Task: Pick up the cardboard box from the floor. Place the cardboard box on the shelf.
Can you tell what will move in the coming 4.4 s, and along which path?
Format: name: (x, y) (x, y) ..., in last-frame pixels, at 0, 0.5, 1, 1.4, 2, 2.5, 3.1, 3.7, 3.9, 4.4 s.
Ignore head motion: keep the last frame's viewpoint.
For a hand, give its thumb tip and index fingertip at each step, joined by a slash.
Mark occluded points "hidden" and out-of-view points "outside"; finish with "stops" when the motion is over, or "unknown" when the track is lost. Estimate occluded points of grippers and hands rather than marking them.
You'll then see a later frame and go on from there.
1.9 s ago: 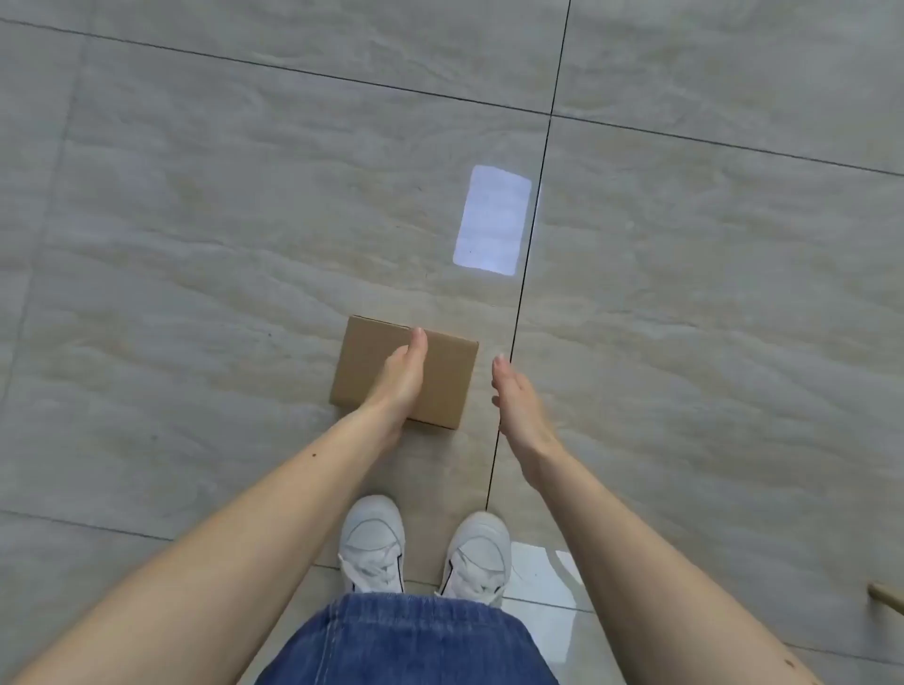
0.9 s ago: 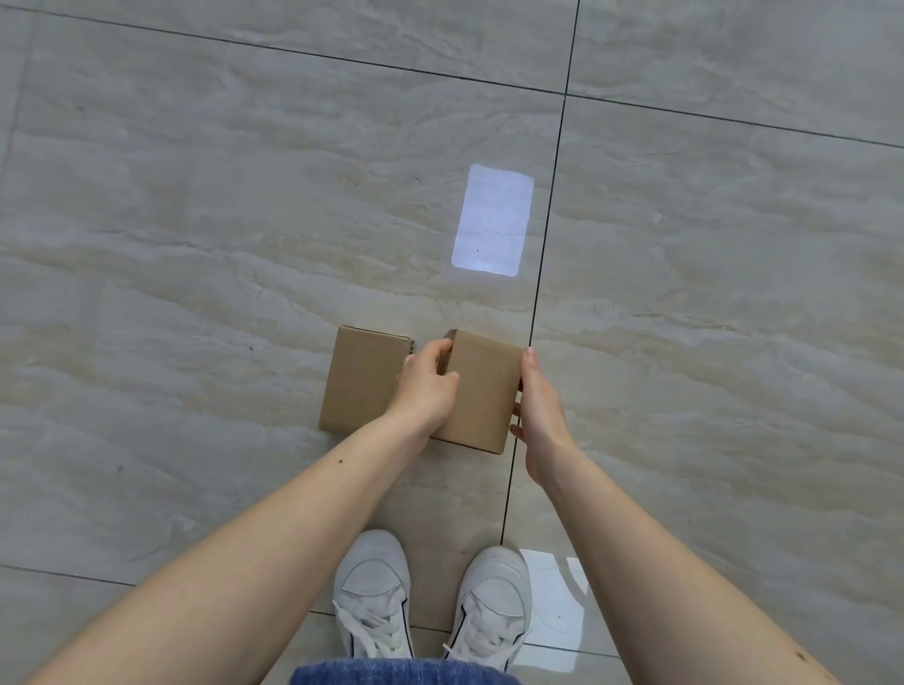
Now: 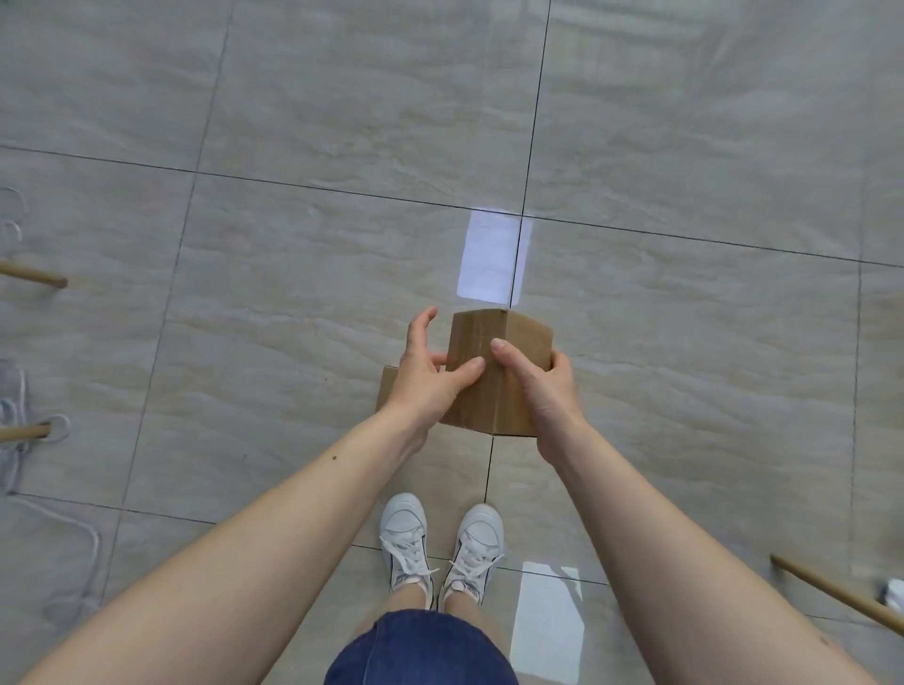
small cardboard box with white shipping label: (497, 373) (653, 225) hidden hidden hidden hidden hidden hidden hidden hidden
left hand: (484, 361)/(437, 309) (629, 120)/(489, 210) unknown
right hand: (490, 342)/(522, 343) (764, 125)/(647, 192) unknown

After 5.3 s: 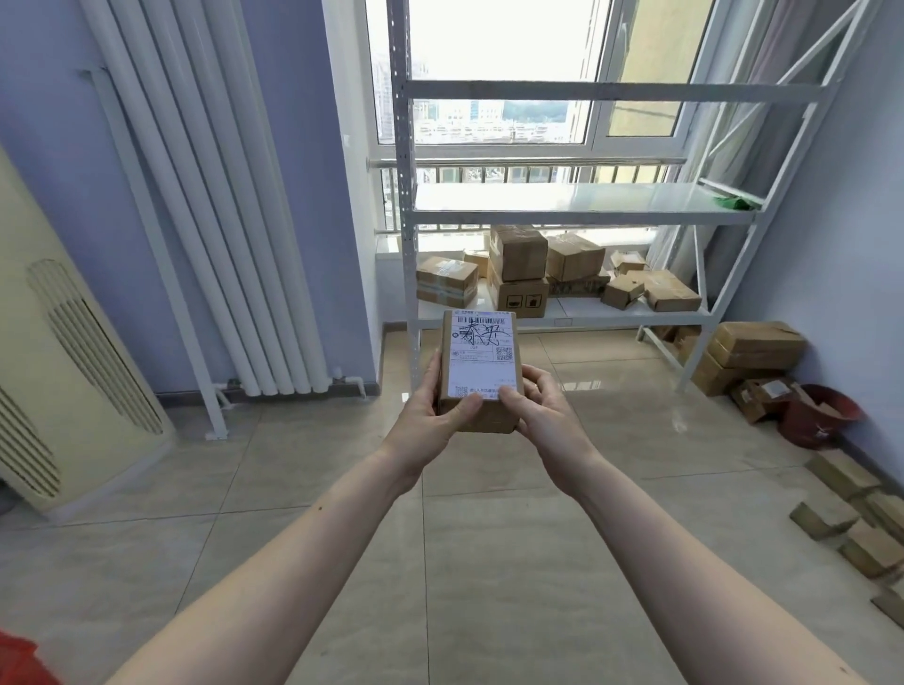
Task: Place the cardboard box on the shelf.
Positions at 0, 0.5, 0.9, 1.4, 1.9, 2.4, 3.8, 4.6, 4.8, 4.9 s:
small cardboard box with white shipping label: (480, 369) (476, 294) (473, 261) (475, 224) (474, 210) (469, 205) stops
left hand: (487, 397)/(460, 346) (480, 286)/(467, 255) (474, 242)/(464, 222) (480, 202)/(471, 188) (477, 186)/(470, 178) (468, 182)/(462, 180) (465, 201)/(457, 188) stops
right hand: (500, 387)/(508, 366) (490, 283)/(495, 274) (480, 239)/(488, 236) (485, 201)/(489, 196) (481, 188)/(484, 186) (474, 182)/(477, 183) (470, 198)/(477, 189) stops

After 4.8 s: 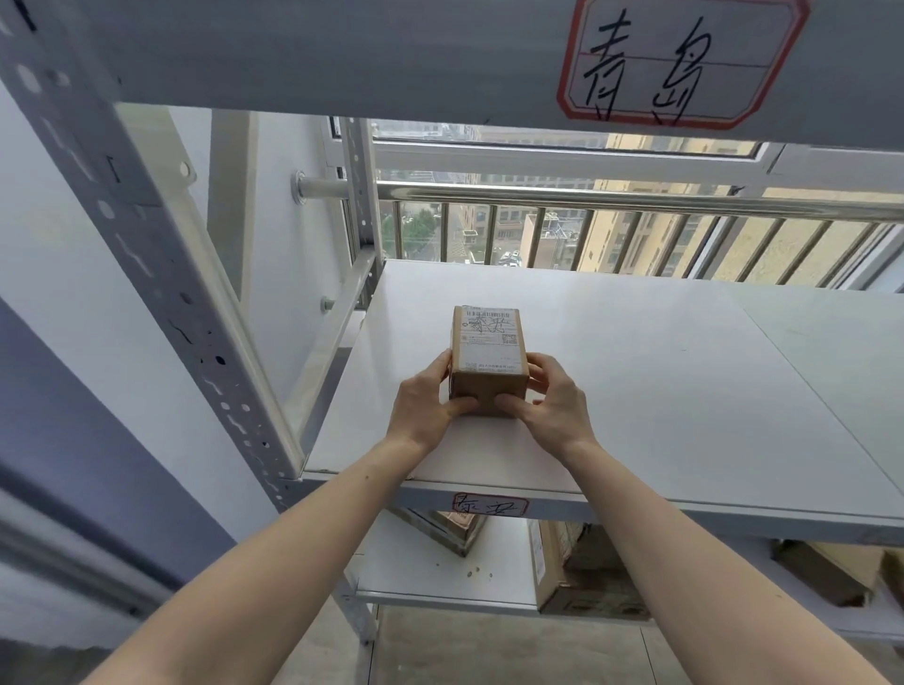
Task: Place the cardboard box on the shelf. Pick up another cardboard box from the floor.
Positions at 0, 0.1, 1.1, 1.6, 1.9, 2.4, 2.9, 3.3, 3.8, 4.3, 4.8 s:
left hand: (476, 401)/(460, 348) (476, 397)/(460, 346) (466, 398)/(425, 353) (412, 412)/(398, 394) (337, 475)/(318, 456) outside unknown
right hand: (497, 400)/(520, 359) (497, 397)/(520, 355) (510, 388)/(540, 365) (478, 418)/(479, 403) (399, 468)/(397, 446) outside outside unknown

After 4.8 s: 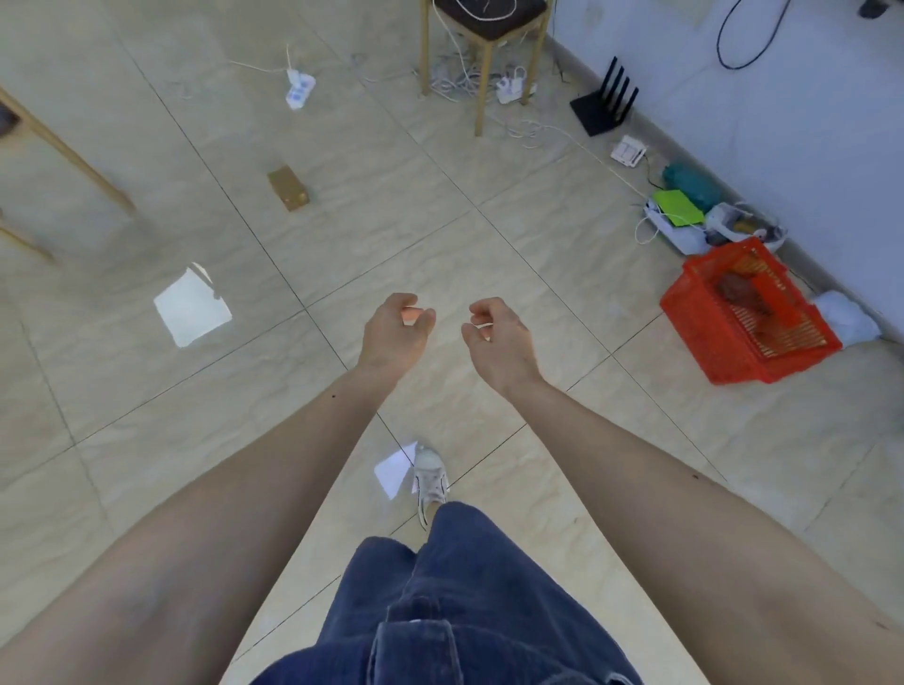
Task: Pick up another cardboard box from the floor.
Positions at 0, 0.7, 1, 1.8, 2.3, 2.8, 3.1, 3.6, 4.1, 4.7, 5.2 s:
left hand: (429, 307)/(415, 297) (241, 132)/(240, 135) (190, 87)/(192, 90) outside outside outside outside outside/(244, 4) (210, 31)/(231, 46) (267, 134)/(281, 143) (291, 182)/(309, 189)
right hand: (468, 325)/(470, 310) (290, 157)/(297, 152) (237, 111)/(245, 108) (177, 2)/(190, 6) outside outside outside outside/(204, 9) (188, 37)/(195, 51) (253, 136)/(255, 150) (281, 183)/(279, 197)

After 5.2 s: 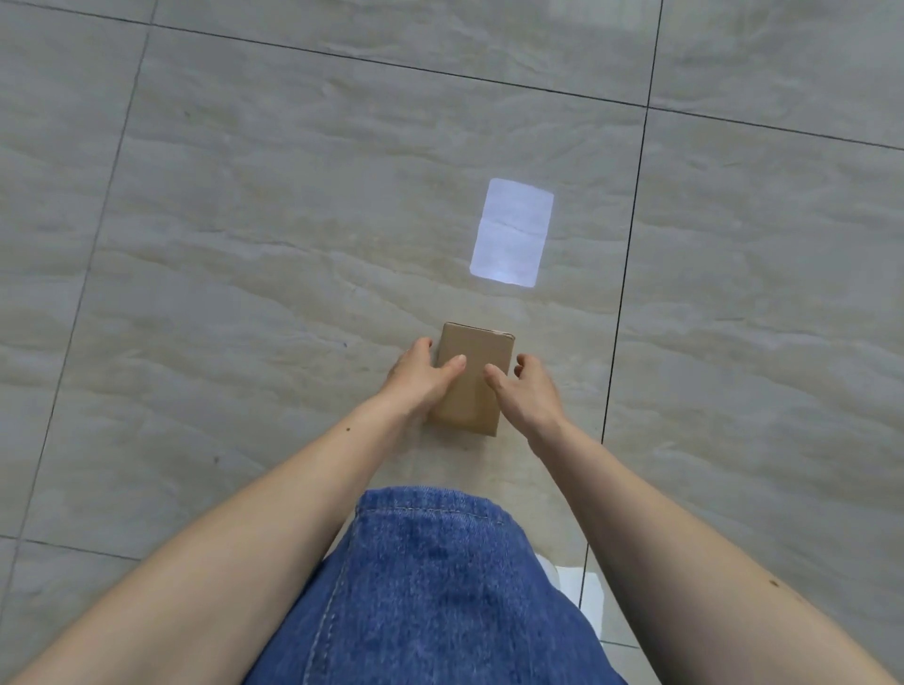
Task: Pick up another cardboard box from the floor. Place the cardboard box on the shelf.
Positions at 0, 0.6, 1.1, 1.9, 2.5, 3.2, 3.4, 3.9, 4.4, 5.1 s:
small taped cardboard box with white shipping label: (472, 379) (475, 354) (594, 212) hidden hidden hidden hidden hidden hidden hidden
left hand: (463, 353)/(426, 338) (473, 310)/(445, 317) (505, 2)/(417, 130) unknown
right hand: (489, 367)/(511, 365) (470, 318)/(505, 327) outside/(766, 116) unknown

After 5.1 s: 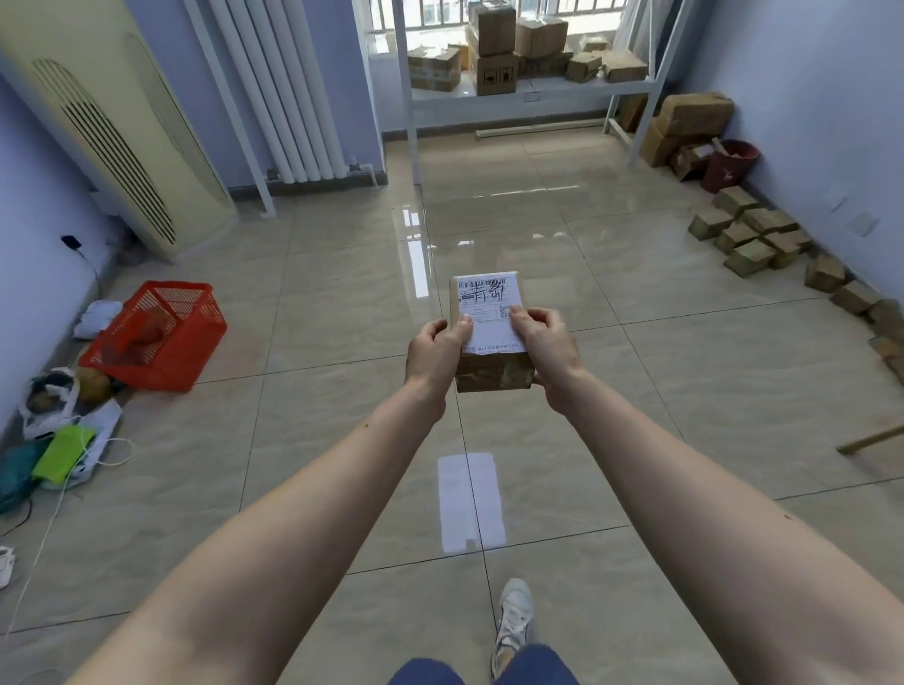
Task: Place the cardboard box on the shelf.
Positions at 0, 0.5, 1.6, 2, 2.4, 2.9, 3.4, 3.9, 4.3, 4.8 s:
small taped cardboard box with white shipping label: (490, 331) (494, 232) (457, 105) (452, 75) (444, 48) (449, 21) outside outside outside outside
left hand: (470, 316)/(459, 322) (476, 223)/(479, 225) (445, 96)/(449, 99) (442, 68)/(446, 67) (435, 40)/(439, 41) (441, 13)/(443, 17) outside outside outside outside
right hand: (512, 307)/(519, 314) (504, 215)/(515, 225) (462, 93)/(473, 104) (456, 65)/(466, 76) (448, 39)/(457, 49) (452, 11)/(460, 22) outside outside outside outside

